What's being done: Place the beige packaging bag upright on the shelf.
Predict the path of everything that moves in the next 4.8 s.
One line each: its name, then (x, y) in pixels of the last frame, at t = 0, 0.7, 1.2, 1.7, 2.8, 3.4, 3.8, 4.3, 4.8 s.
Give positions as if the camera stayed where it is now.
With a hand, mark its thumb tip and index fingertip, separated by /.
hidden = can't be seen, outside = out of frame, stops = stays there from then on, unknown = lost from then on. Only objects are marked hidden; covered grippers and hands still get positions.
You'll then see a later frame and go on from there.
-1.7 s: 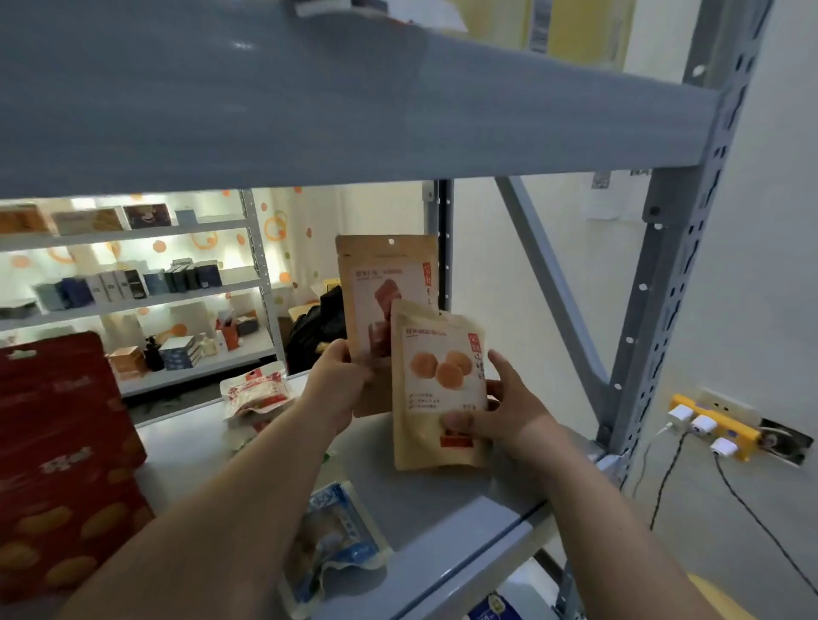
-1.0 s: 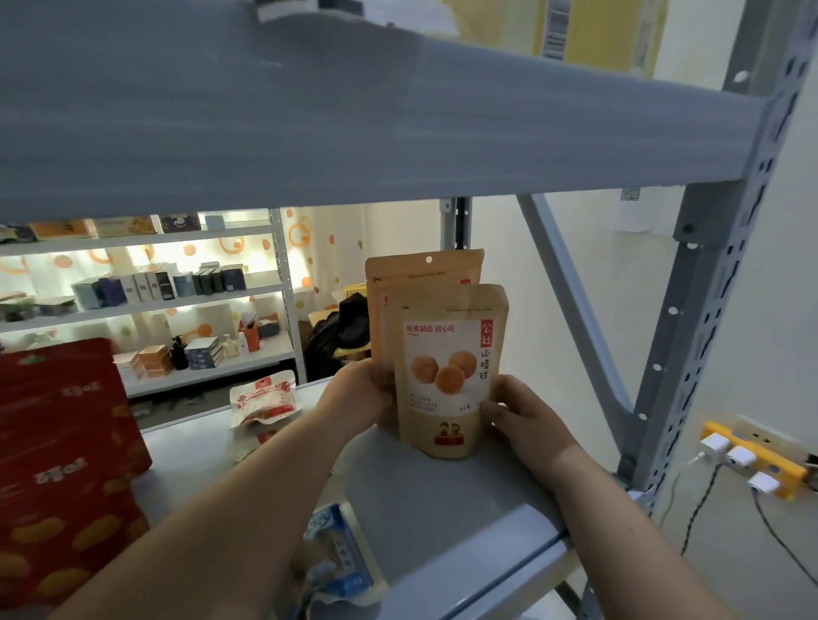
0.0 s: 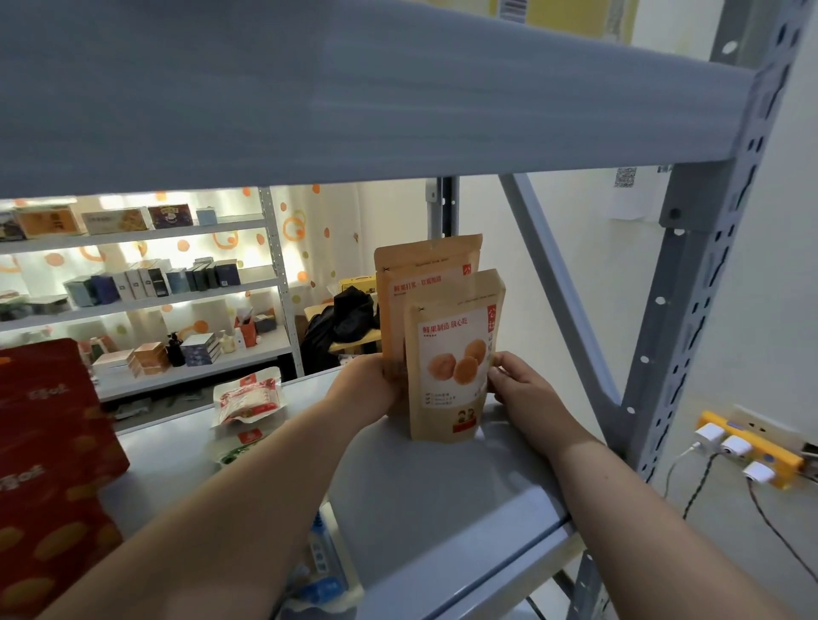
tall brown kraft pouch: (409, 288) (406, 290) (407, 313) stops
clear snack packet with red label: (248, 398) (248, 398) (248, 398) (239, 393) (297, 384) (289, 384) (286, 385) (291, 380) (303, 384)
clear snack packet with green label: (243, 447) (243, 447) (243, 447) (309, 455) (332, 450) (334, 453) (346, 445) (339, 442) (339, 442)
clear snack packet with blue label: (320, 562) (320, 562) (320, 562) (259, 567) (365, 520) (373, 516) (356, 530) stops
left hand: (399, 379)/(399, 385) (393, 384)/(409, 388) (358, 379)/(360, 348) (280, 423)/(276, 416) (300, 402)/(315, 405) (330, 425)/(334, 414) (344, 421)/(342, 414) (325, 408)/(330, 385) (322, 414)/(322, 403)
right hand: (491, 368)/(470, 371) (498, 365)/(476, 364) (488, 406)/(500, 381) (221, 569)/(240, 475) (327, 544)/(323, 446) (342, 516)/(348, 462) (338, 537)/(332, 481) (344, 555)/(334, 489) (340, 554)/(332, 484)

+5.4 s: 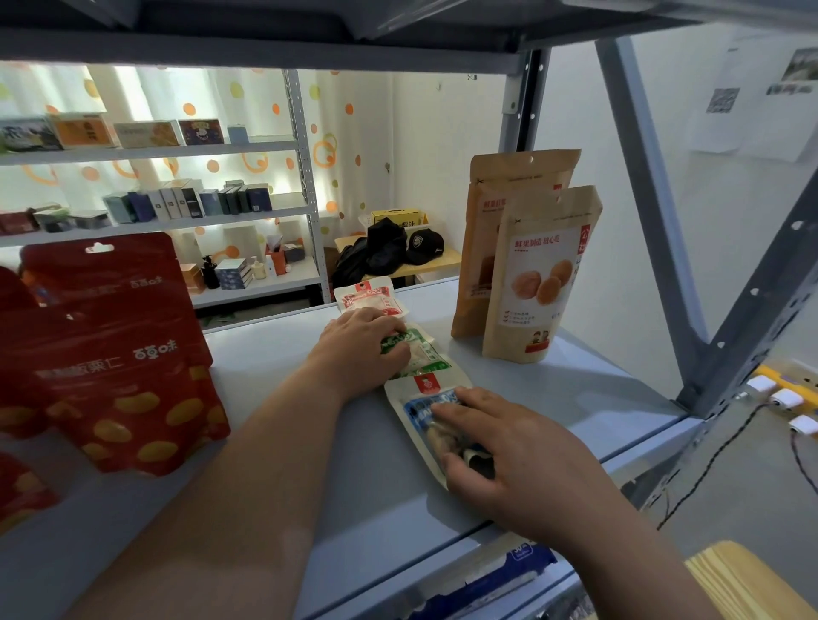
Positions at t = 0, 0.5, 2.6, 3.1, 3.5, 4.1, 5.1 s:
red chestnut pouch: (128, 390) (128, 390) (113, 389) (198, 369) (272, 350) (284, 350) (287, 347)
red chestnut pouch: (111, 281) (111, 281) (58, 275) (149, 290) (263, 251) (260, 251) (252, 259)
left hand: (406, 344)/(404, 326) (400, 338)/(403, 321) (102, 260)/(112, 202) (186, 257)/(209, 243) (273, 248)/(290, 238) (261, 260)/(275, 229) (252, 340)/(248, 308)
right hand: (444, 453)/(424, 392) (442, 446)/(427, 394) (142, 332)/(191, 278) (260, 323)/(249, 320) (326, 309)/(315, 304) (333, 302)/(323, 296) (331, 306)/(327, 285)

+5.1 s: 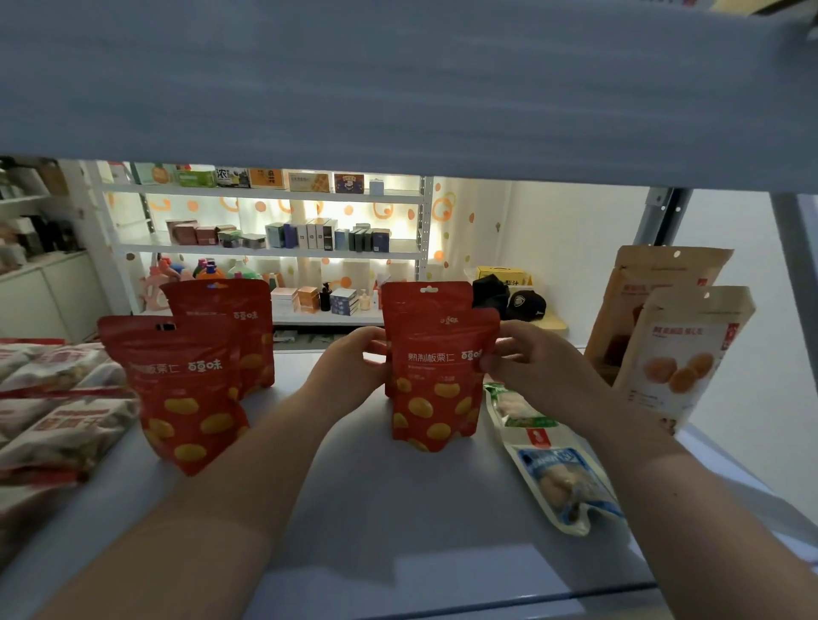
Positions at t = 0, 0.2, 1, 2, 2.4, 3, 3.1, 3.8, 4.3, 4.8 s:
red chestnut pouch: (182, 392) (182, 392) (185, 394) (287, 401) (295, 399) (309, 386) (308, 387) (310, 384) (295, 384) (295, 384)
red chestnut pouch: (233, 320) (233, 320) (202, 299) (306, 307) (308, 305) (315, 298) (314, 298) (310, 294) (276, 322) (276, 322)
left hand: (399, 367)/(400, 340) (371, 389)/(366, 348) (121, 352)/(131, 283) (248, 354)/(254, 332) (268, 367)/(262, 330) (284, 352)/(279, 316) (284, 353)/(283, 315) (286, 357)/(288, 295) (199, 406)/(186, 322) outside/(18, 440)
right hand: (478, 353)/(475, 336) (476, 373)/(502, 320) (230, 290)/(230, 242) (335, 285)/(325, 285) (338, 288)/(329, 287) (346, 282)/(337, 283) (347, 283)/(337, 283) (345, 285)/(342, 287) (219, 358)/(209, 287) (72, 425)/(55, 376)

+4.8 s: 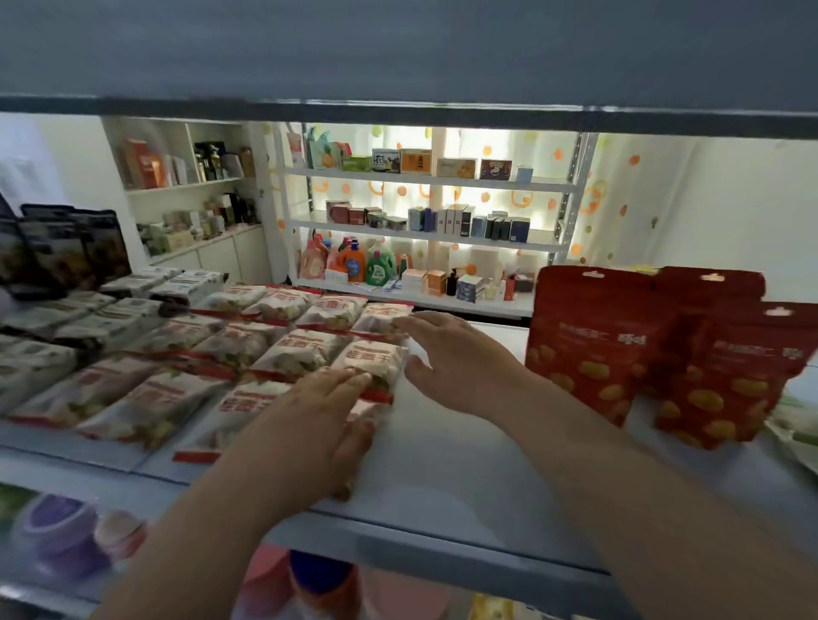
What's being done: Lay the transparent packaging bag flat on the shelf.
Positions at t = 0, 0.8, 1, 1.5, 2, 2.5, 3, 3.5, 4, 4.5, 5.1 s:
white and red dried longan bag: (382, 320) (403, 319) (430, 322) (441, 324) (465, 338) (470, 336) (462, 330) stops
white and red dried longan bag: (371, 362) (399, 370) (427, 376) (426, 373) (446, 370) (439, 365) (465, 382) stops
white and red dried longan bag: (358, 435) (394, 466) (438, 473) (427, 470) (439, 483) (436, 469) (431, 462) (441, 466) (447, 470) (459, 464) (459, 464)
white and red dried longan bag: (236, 419) (236, 419) (236, 419) (236, 419) (236, 419) (236, 419) (236, 419) (236, 419) (236, 419) (236, 419) (250, 443)
left hand: (374, 414)/(372, 362) (424, 439)/(423, 378) (467, 446)/(462, 383) (411, 330)/(424, 309) (455, 332)/(474, 321) (462, 343)/(477, 339) (466, 378)/(485, 364) (467, 377)/(485, 362) (427, 356)/(448, 334) (303, 322)/(318, 303) (345, 325)/(355, 302)
right hand: (409, 358)/(389, 317) (375, 341)/(387, 321) (406, 346)/(413, 325) (414, 367)/(409, 348) (420, 397)/(428, 360) (417, 405)/(421, 372) (422, 459)/(425, 411) (443, 452)/(440, 414) (463, 451)/(451, 411) (289, 418)/(298, 373) (226, 387)/(271, 346)

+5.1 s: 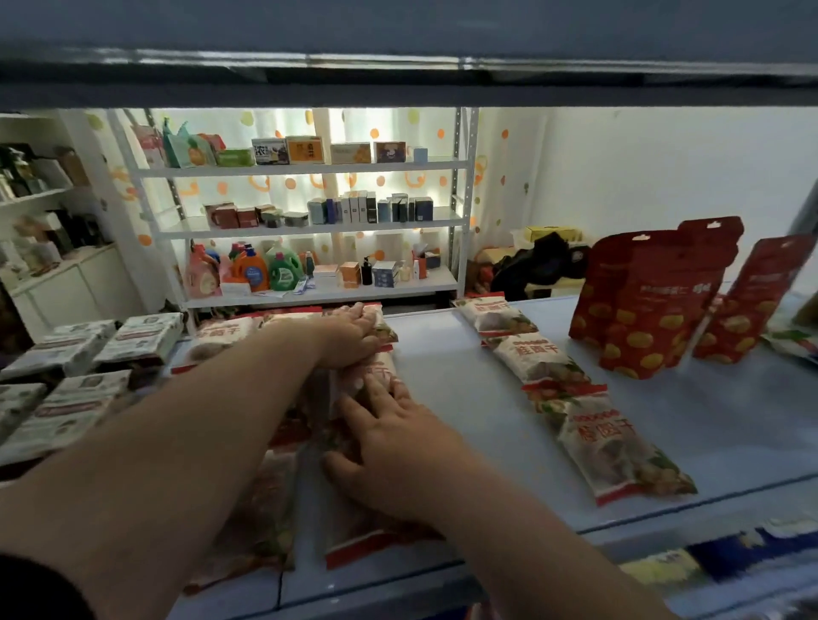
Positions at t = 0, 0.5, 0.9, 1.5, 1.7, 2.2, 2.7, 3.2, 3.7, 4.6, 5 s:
white and red dried longan bag: (371, 325) (419, 316) (433, 318) (435, 324) (425, 315) stops
white and red dried longan bag: (373, 377) (434, 366) (460, 368) (481, 364) (461, 379) (455, 385) (469, 391) (471, 378) (441, 371) (457, 377) (449, 369)
white and red dried longan bag: (364, 505) (448, 488) (471, 487) (475, 481) (479, 477) (474, 475) (489, 472) (491, 456) (477, 448) (485, 456) (513, 448)
left hand: (383, 338)/(374, 310) (437, 328)/(424, 304) (451, 325)/(440, 303) (448, 319)/(450, 307) (463, 359)/(466, 345) (461, 367)/(468, 350) (461, 367)/(473, 347) (458, 368)/(466, 347) (445, 333)/(433, 310) (470, 358)/(471, 341) (349, 337)/(354, 313)
right hand: (323, 451)/(337, 384) (405, 437)/(405, 374) (434, 437)/(428, 374) (442, 427)/(433, 372) (469, 451)/(455, 408) (468, 466)/(450, 407) (466, 495)/(456, 409) (468, 484)/(460, 403) (458, 464)/(454, 393) (477, 482)/(471, 403) (365, 499)/(365, 403)

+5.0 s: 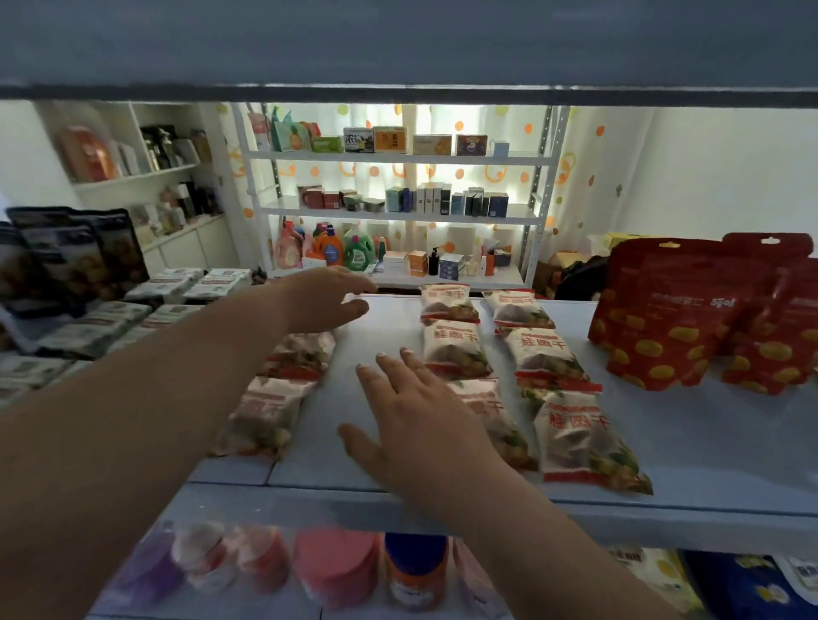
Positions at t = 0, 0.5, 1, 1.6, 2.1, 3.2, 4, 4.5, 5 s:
white and red dried longan bag: (328, 297) (327, 298) (355, 305) (379, 306) (392, 307) (392, 296) stops
white and red dried longan bag: (302, 353) (290, 332) (312, 336) (354, 337) (370, 336) (389, 354) (381, 350) stops
white and red dried longan bag: (265, 415) (234, 421) (261, 430) (330, 443) (350, 442) (352, 423) (356, 427) (378, 414) (378, 414)
left hand: (367, 303)/(378, 285) (310, 289)/(331, 271) (354, 306)/(357, 303) (377, 304)/(389, 295) (390, 304)/(402, 293) (390, 341)/(411, 324) (386, 336)/(409, 314) (209, 326)/(225, 307) (228, 286)/(250, 269)
right hand: (337, 420)/(358, 352) (228, 359)/(263, 313) (253, 374)/(294, 332) (302, 384)/(336, 335) (319, 380)/(351, 333) (337, 406)/(356, 370) (316, 421)/(342, 365) (201, 431)/(212, 379) (147, 361)/(182, 316)

